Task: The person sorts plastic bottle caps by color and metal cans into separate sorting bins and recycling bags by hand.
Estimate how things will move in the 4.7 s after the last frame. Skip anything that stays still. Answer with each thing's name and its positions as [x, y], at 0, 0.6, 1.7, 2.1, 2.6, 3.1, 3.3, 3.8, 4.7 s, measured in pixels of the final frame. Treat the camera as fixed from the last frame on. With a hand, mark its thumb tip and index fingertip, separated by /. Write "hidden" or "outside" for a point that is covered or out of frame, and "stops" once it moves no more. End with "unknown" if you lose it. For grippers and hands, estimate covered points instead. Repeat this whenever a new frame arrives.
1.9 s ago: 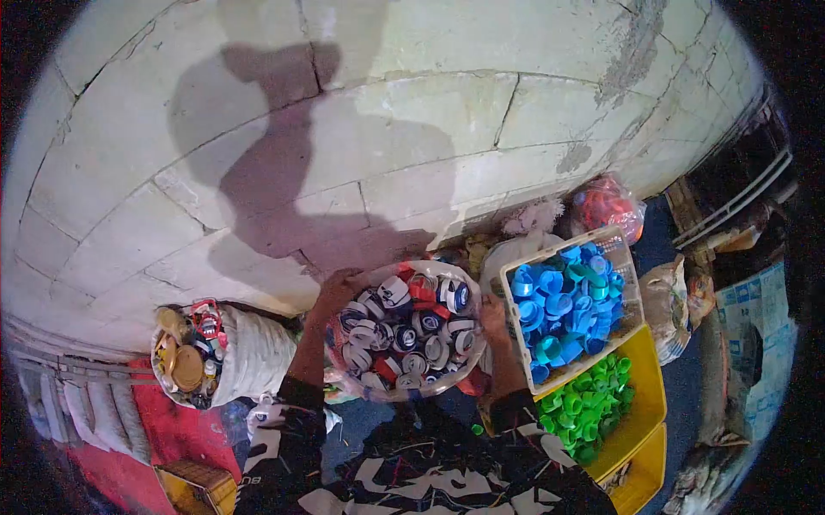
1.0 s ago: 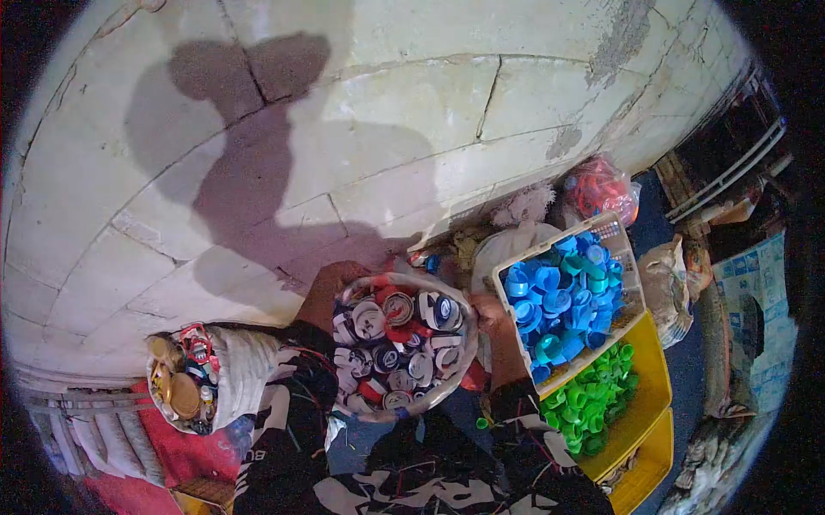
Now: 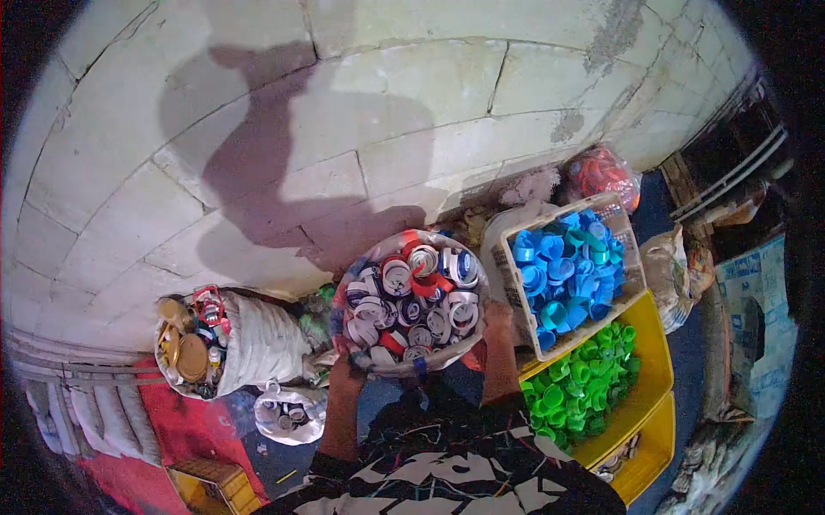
clear plastic bag of mixed caps: [411, 305] [417, 303] [410, 300] [409, 301] [419, 299] [427, 291] [430, 289] [430, 287] [423, 289]
left hand: [356, 352]/[354, 341] [333, 339]/[350, 336] [362, 355]/[361, 347] [345, 335]/[346, 330] [355, 280]/[356, 279] [356, 272]/[361, 266] [367, 268]/[361, 266] [363, 287]/[350, 286] [376, 277]/[367, 271]
right hand: [483, 313]/[492, 308] [482, 321]/[478, 323] [468, 335]/[480, 321] [473, 325]/[477, 321] [504, 287]/[504, 288] [506, 280]/[508, 279] [506, 290]/[506, 287] [503, 306]/[510, 298] [444, 263]/[438, 250]

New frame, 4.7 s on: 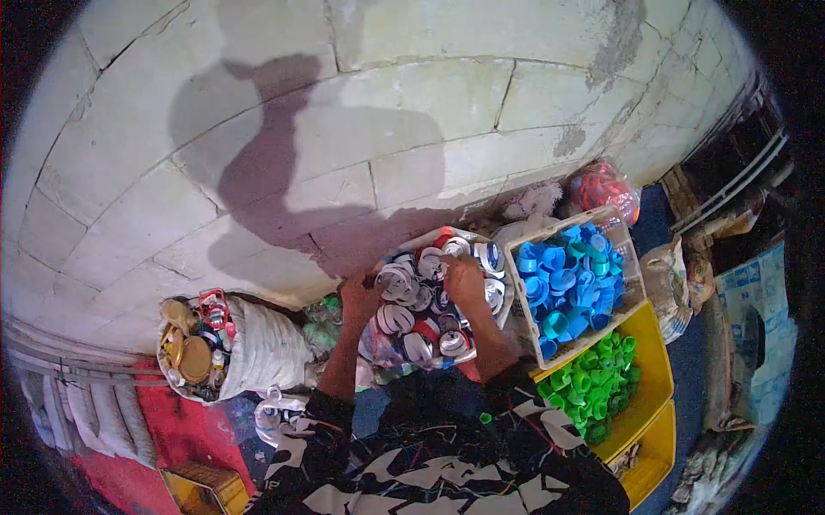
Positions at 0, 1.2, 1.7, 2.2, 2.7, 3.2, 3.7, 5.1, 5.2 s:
bunch of white and navy caps: hidden [449, 306] [468, 331] [562, 427] [604, 509] hidden hidden hidden hidden
white plastic cap: hidden [480, 296] [511, 322] [599, 451] outside hidden hidden hidden hidden
bunch of red caps: hidden hidden hidden hidden hidden hidden [456, 366] [464, 321] [463, 320]
left hand: [385, 284]/[376, 278] [463, 298]/[467, 290] [482, 324]/[484, 319] [567, 420]/[567, 423] [612, 502]/[610, 500] [598, 495]/[594, 492] [497, 430]/[492, 431] [466, 339]/[452, 304] [465, 341]/[450, 303]
right hand: [451, 272]/[444, 259] [476, 307]/[482, 293] [505, 344]/[509, 333] [584, 463]/[589, 458] outside outside [564, 455]/[572, 445] [470, 325]/[480, 312] [470, 325]/[479, 312]

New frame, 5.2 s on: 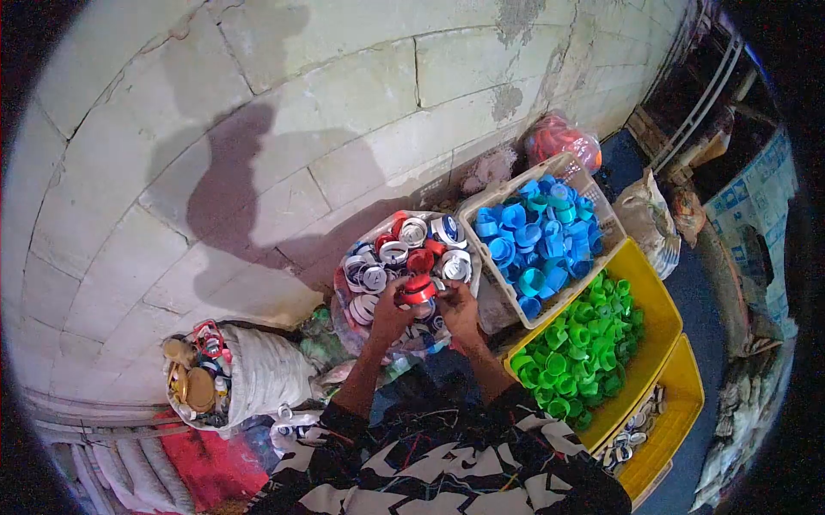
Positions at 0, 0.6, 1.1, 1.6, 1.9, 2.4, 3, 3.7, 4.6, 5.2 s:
bunch of red caps: [418, 290] [385, 293] [379, 308] [497, 367] [591, 444] [644, 514] hidden hidden hidden hidden
red plastic cap: [420, 260] [420, 260] [435, 269] [537, 371] [584, 436] outside hidden hidden hidden hidden
left hand: [428, 311]/[408, 279] [403, 303]/[378, 282] [371, 308]/[380, 300] [486, 365]/[489, 349] [569, 436]/[573, 423] [635, 503]/[632, 498] [658, 493]/[654, 492] [593, 466]/[587, 467] [383, 361]/[374, 354] [399, 340]/[382, 319]
right hand: [436, 298]/[442, 283] [432, 300]/[422, 282] [433, 291]/[434, 283] [538, 388]/[543, 389] [581, 453]/[585, 451] outside outside [589, 505]/[592, 500] [411, 355]/[417, 339] [412, 331]/[413, 319]

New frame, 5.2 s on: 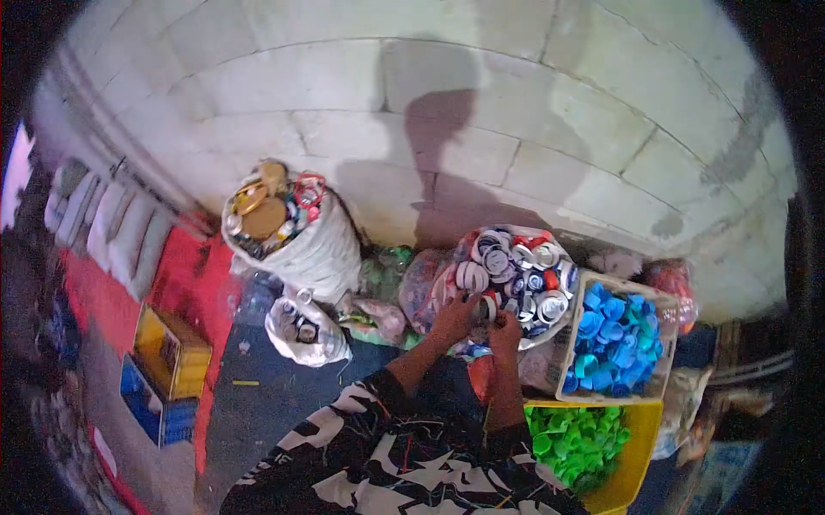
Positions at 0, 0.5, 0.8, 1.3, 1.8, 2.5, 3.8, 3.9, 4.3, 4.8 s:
handful of white and navy caps: hidden hidden hidden hidden [479, 307] [467, 282] [482, 288] [481, 301] [477, 283] [461, 271]
handful of navy and white caps: hidden hidden hidden [508, 294] [520, 305] [528, 320] [523, 292] [525, 293] [528, 297] [517, 298]
left hand: [474, 321]/[478, 294] [475, 317]/[471, 289] [474, 319]/[471, 291] [481, 318]/[484, 295] [465, 302]/[460, 285] [458, 293]/[451, 290] [475, 318]/[481, 296] [470, 324]/[478, 303] [472, 313]/[475, 288] [459, 277]/[465, 268]
right hand: [487, 323]/[496, 315] [501, 321]/[503, 310] [514, 320]/[516, 309] [510, 301]/[515, 296] [516, 310]/[527, 311] [524, 327]/[545, 315] [513, 307]/[511, 295] [517, 307]/[515, 293] [510, 317]/[516, 304] [519, 314]/[528, 293]

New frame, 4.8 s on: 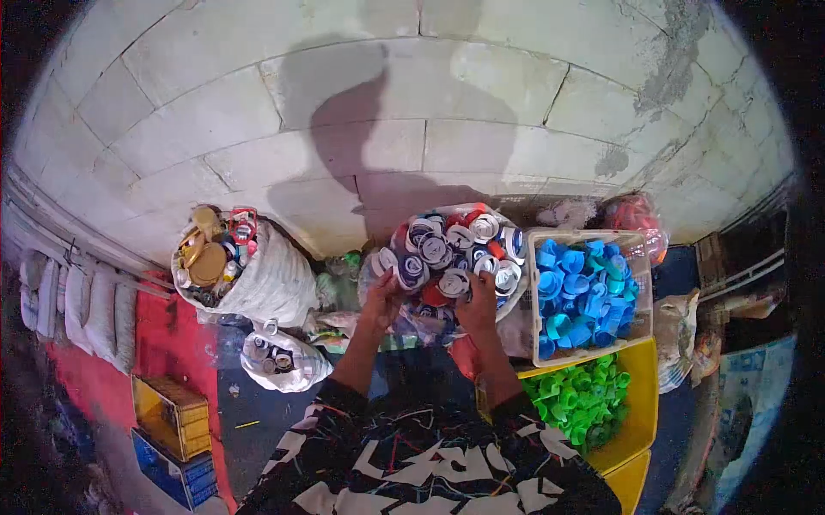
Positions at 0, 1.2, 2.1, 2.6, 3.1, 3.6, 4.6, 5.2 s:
handful of white and navy caps: [397, 268] [469, 318] [559, 499] [620, 513] hidden hidden hidden hidden
handful of navy and white caps: [459, 281] [537, 311] outside outside hidden hidden hidden hidden
orange-red plastic cap: hidden hidden [440, 295] [440, 295] [440, 295] [440, 295] [450, 278] [500, 278]
left hand: [396, 275]/[401, 264] [449, 325]/[460, 305] [552, 500]/[561, 495] outside/[619, 504] [569, 493]/[558, 497] [455, 408]/[450, 418] [405, 338]/[403, 338] [494, 288]/[486, 263]
right hand: [466, 296]/[469, 273] [557, 321]/[537, 306] outside outside outside [574, 449]/[580, 446] [453, 294]/[460, 285] [505, 292]/[502, 287]

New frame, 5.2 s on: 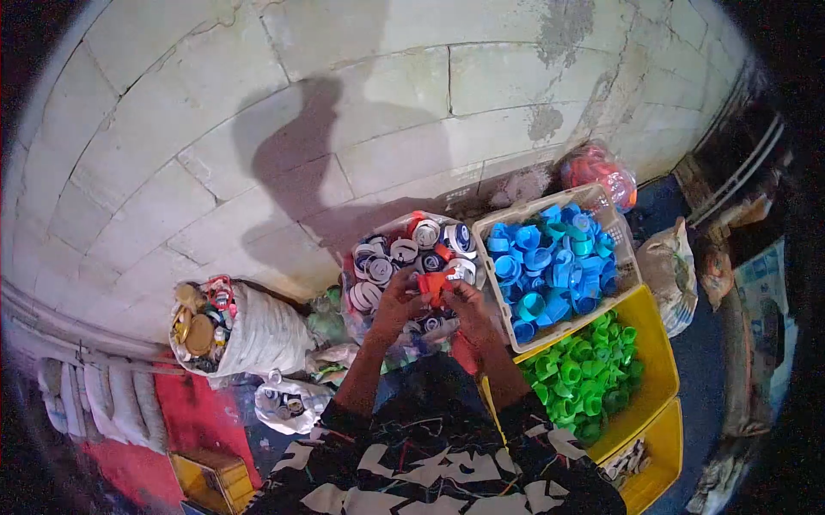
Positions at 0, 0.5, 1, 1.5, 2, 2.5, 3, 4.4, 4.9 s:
orange-red plastic cap: [434, 282] [423, 295] [435, 298] [465, 315] [537, 396] outside outside hidden hidden
red cap with strap: hidden hidden [407, 309] [416, 324] [503, 385] outside outside hidden hidden
left hand: [427, 295]/[418, 272] [425, 316]/[418, 281] [415, 329]/[413, 294] [420, 343]/[416, 316] [496, 405]/[504, 373] outside outside outside [470, 468]/[475, 469]
right hand: [445, 294]/[441, 290] [436, 291]/[432, 286] [455, 293]/[449, 295] [490, 312]/[474, 304] [557, 404]/[547, 398] outside outside outside [563, 496]/[567, 490]

